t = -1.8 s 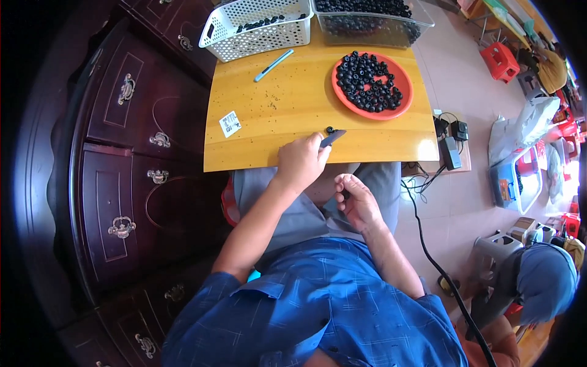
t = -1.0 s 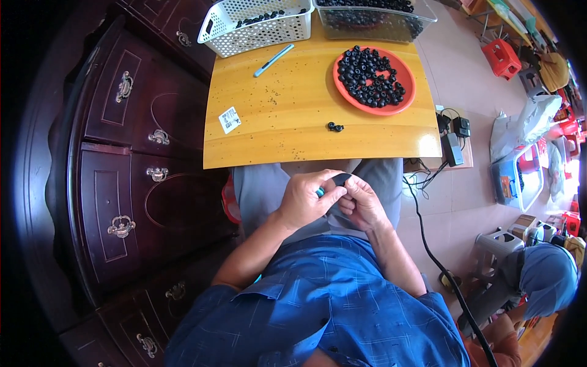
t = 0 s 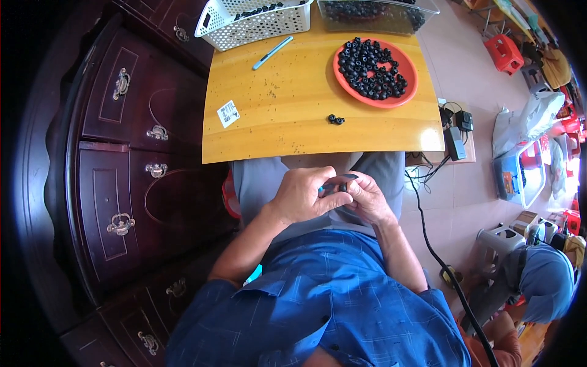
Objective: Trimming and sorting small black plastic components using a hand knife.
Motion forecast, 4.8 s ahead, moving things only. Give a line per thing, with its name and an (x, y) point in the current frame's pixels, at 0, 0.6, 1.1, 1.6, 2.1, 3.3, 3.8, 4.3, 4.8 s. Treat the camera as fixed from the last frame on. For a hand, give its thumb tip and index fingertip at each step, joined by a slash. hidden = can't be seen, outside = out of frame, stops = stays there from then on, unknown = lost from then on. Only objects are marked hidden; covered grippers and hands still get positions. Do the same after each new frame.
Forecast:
small knife with teal handle: (337, 181) (336, 184) (335, 181) (324, 159) (332, 117) (335, 179) (332, 173) stops
small black plastic component: (331, 118) (331, 118) (331, 118) (331, 118) hidden hidden (341, 176) stops
left hand: (351, 199)/(331, 186) (351, 199)/(324, 188) (346, 195)/(322, 188) (343, 176)/(330, 168) (332, 126)/(330, 111) (333, 178)/(339, 168) (346, 181)/(326, 173) (349, 191)/(326, 181) (346, 186)/(326, 175)
right hand: (351, 180)/(333, 185) (348, 182)/(333, 186) (346, 178)/(344, 189) (358, 172)/(344, 179) (354, 170)/(348, 180) (346, 171)/(339, 175) stops

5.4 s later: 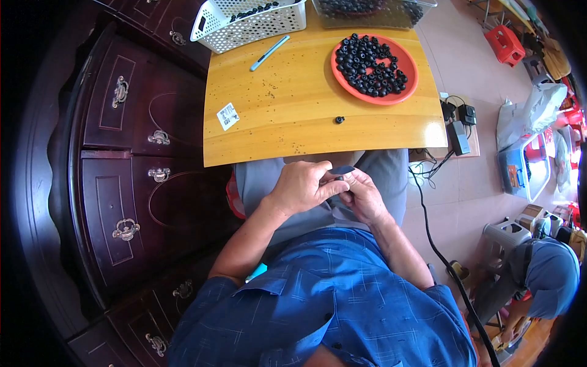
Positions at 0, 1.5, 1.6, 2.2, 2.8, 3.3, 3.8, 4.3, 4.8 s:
small knife with teal handle: (335, 172) (336, 120) (341, 117) (347, 166) (339, 177) (337, 163) (342, 169) stops
small black plastic component: (339, 119) hidden hidden hidden (346, 164) (345, 171) (345, 174) (343, 172) hidden
left hand: (348, 188)/(326, 181) (339, 130)/(332, 116) (341, 126)/(335, 114) (340, 174)/(340, 164) (341, 172)/(342, 167) (352, 181)/(333, 171) (352, 183)/(333, 169) (353, 180)/(331, 172) (351, 182)/(330, 176)
right hand: (346, 169)/(334, 178) (354, 164)/(344, 170) (353, 163)/(344, 169) (348, 168)/(346, 174) (355, 163)/(348, 167) (356, 164)/(344, 173) stops

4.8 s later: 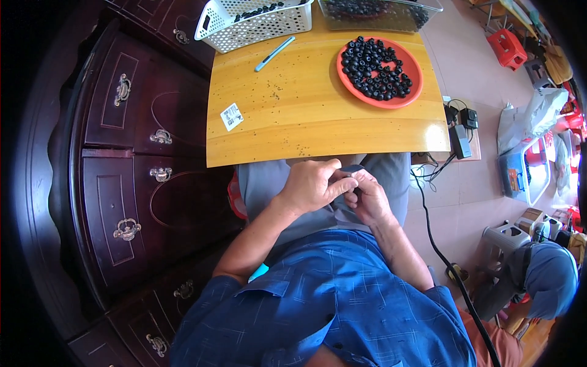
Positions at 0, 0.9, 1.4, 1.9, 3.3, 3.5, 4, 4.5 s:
small knife with teal handle: (345, 170) (345, 170) (306, 142) (306, 140) (295, 146) stops
left hand: (355, 186)/(333, 179) (353, 188)/(342, 175) (320, 152)/(313, 151) (315, 147)/(313, 139) (310, 150)/(301, 153) stops
right hand: (354, 170)/(345, 178) (357, 168)/(350, 175) (344, 120)/(332, 134) (253, 2)/(257, 3) (338, 68)/(343, 59) (342, 67)/(345, 58) (370, 59)/(368, 50) (356, 55)/(361, 47)

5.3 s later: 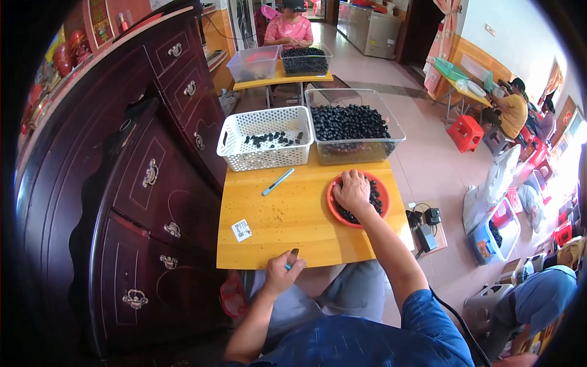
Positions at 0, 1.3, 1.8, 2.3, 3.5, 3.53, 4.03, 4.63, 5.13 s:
small knife with teal handle: (292, 259) (293, 260) (293, 259) (292, 259) (291, 258) (291, 258) (294, 260) (333, 268) (329, 270)
handful of black plastic components: hidden hidden hidden hidden (379, 188) (377, 190) (358, 255) (347, 274) (344, 279)
left hand: (304, 261)/(297, 264) (305, 262)/(297, 264) (304, 263)/(297, 264) (304, 262)/(297, 264) (303, 261)/(297, 261) (303, 261)/(297, 261) (308, 263)/(301, 268) (337, 271)/(340, 256) (335, 276)/(335, 267)
right hand: (337, 186)/(345, 179) (343, 182)/(350, 179) (342, 180)/(348, 179) (341, 179)/(350, 181) (381, 166)/(371, 169) (384, 168)/(374, 168) (363, 244)/(351, 234) (354, 258)/(336, 255) (347, 262)/(333, 260)

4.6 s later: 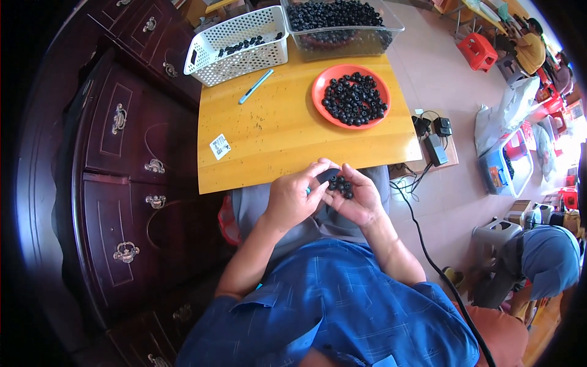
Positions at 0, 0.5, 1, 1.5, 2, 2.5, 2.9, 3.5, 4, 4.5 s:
small knife with teal handle: (321, 179) (317, 182) (320, 188) (319, 199) (324, 184) (327, 189) (326, 183) (328, 187) (307, 178) (300, 183)
handful of black plastic components: (341, 186) (339, 192) (345, 201) (344, 200) hidden hidden hidden hidden hidden hidden
small black plastic component: hidden hidden hidden hidden (329, 191) (329, 190) (329, 190) (330, 187) (331, 184) (346, 169)
left hand: (327, 182)/(328, 163) (326, 188)/(324, 177) (329, 191)/(329, 178) (327, 188)/(328, 182) (341, 199)/(322, 187) (340, 200)/(319, 192) (341, 197)/(320, 190) (340, 196)/(320, 191) (327, 187)/(324, 183) (317, 191)/(316, 188)
right hand: (348, 166)/(326, 163) (341, 171)/(324, 169) (336, 179)/(334, 187) (337, 178)/(337, 185) (336, 182)/(335, 191) (336, 184)/(335, 189) (337, 182)/(337, 190) (336, 184)/(337, 189) (339, 179)/(337, 186) (360, 152)/(367, 154)

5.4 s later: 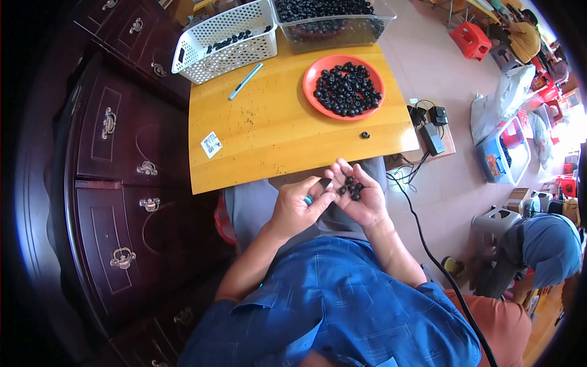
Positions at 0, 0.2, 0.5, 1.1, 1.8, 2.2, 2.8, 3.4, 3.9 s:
small knife with teal handle: (317, 190) (328, 191) (330, 195) (308, 187) (304, 180) (307, 182) (325, 184) stops
left hand: (331, 196)/(326, 187) (332, 197)/(331, 185) (330, 201)/(330, 186) (322, 193)/(316, 189) (323, 186)/(322, 184) (327, 192)/(316, 188) (337, 196)/(317, 190) stops
right hand: (360, 165)/(340, 160) (349, 166)/(325, 163) (344, 166)/(321, 165) (331, 181)/(323, 185) (331, 180)/(332, 190) (333, 179)/(330, 186) (331, 184)/(330, 189) (333, 181)/(332, 187) (336, 176)/(337, 184)

